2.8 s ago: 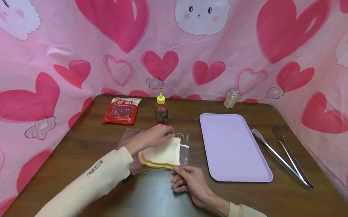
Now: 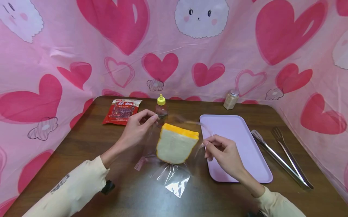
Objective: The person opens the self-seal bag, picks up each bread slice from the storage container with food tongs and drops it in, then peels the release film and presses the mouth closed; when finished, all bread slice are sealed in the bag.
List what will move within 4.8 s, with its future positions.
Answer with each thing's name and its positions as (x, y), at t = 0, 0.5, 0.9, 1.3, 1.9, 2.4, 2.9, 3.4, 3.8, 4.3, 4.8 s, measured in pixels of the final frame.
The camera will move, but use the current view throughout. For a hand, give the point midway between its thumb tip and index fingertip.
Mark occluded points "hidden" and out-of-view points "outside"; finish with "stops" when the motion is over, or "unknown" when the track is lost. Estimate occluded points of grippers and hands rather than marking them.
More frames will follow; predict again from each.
clear self-seal bag with bread slices: (174, 148) (175, 137) (177, 134) (175, 133) (175, 135) (174, 136) (174, 134) (175, 142) (175, 144) (174, 145) (175, 146)
thin release film strip: (188, 121) (179, 110) (183, 102) (182, 101) (181, 101) (181, 100) (181, 100) (181, 105) (181, 109) (184, 110) (186, 111)
left hand: (157, 118) (147, 115) (143, 111) (140, 109) (141, 107) (139, 105) (139, 105) (142, 111) (144, 112) (147, 111) (152, 112)
right hand: (205, 146) (209, 137) (218, 127) (215, 125) (214, 119) (215, 116) (214, 117) (214, 121) (212, 123) (212, 120) (215, 116)

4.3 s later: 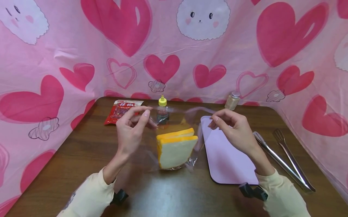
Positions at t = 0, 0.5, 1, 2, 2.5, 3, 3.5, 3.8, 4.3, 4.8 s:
clear self-seal bag with bread slices: (176, 145) (177, 146) (167, 151) (166, 153) (168, 154) stops
left hand: (149, 111) (154, 112) (161, 114) (170, 119) (171, 120) stops
right hand: (213, 120) (216, 116) (187, 118) (169, 116) (171, 118) (171, 119) (174, 117) (175, 116) stops

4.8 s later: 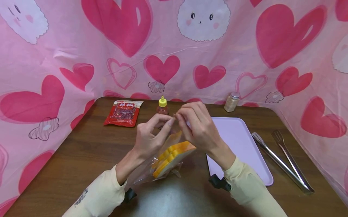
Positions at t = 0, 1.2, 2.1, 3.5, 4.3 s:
clear self-seal bag with bread slices: (170, 156) (171, 154) (171, 153) (171, 151) (167, 149)
thin release film strip: hidden (180, 118) (185, 115) (230, 116) (237, 116)
left hand: (173, 123) (170, 121) (169, 121) (153, 116) (147, 111)
right hand: (176, 116) (184, 111) (193, 109) (260, 108) (272, 112)

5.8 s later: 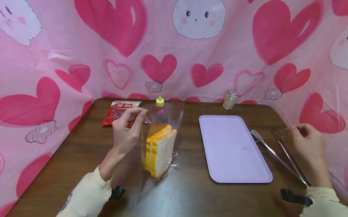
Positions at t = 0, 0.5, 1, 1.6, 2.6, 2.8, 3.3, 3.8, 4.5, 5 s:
clear self-seal bag with bread slices: (160, 149) (161, 149) (161, 149) (163, 149) (166, 150) (166, 150) (165, 149) (165, 146) (168, 146) (169, 143)
thin release film strip: (273, 134) (271, 145) (271, 148) hidden (273, 150) stops
left hand: (145, 113) (148, 113) (150, 114) (153, 114) (155, 117) (149, 114) (137, 112) (133, 112) (141, 116) (140, 118)
right hand: (296, 128) (286, 137) (280, 138) (243, 128) (194, 119) (197, 121) (201, 124) (201, 124) (202, 122) (206, 121)

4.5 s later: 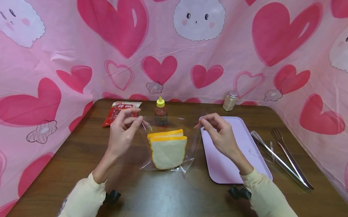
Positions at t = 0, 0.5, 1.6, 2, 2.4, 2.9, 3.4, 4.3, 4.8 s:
left hand: (141, 116) (140, 119) (136, 115) (135, 116) (131, 117) (138, 117) (141, 119) (156, 123) (162, 127)
right hand: (202, 123) (206, 122) (213, 122) (216, 126) (217, 126) (210, 121) (208, 124) (180, 129) (168, 135)

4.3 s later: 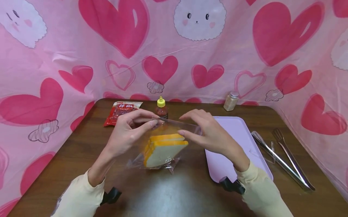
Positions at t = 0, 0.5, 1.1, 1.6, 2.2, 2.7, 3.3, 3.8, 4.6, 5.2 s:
clear self-seal bag with bread slices: (164, 147) (167, 150) (169, 152) (164, 152) (163, 148) (162, 147) (164, 146) (165, 148) (167, 149) (168, 154)
left hand: (156, 122) (162, 126) (163, 130) (159, 131) (154, 127) (148, 124) (144, 123) (143, 124) (142, 127) (141, 131)
right hand: (180, 129) (168, 135) (168, 138) (171, 138) (183, 140) (192, 140) (200, 138) (204, 137) (207, 136) (209, 138)

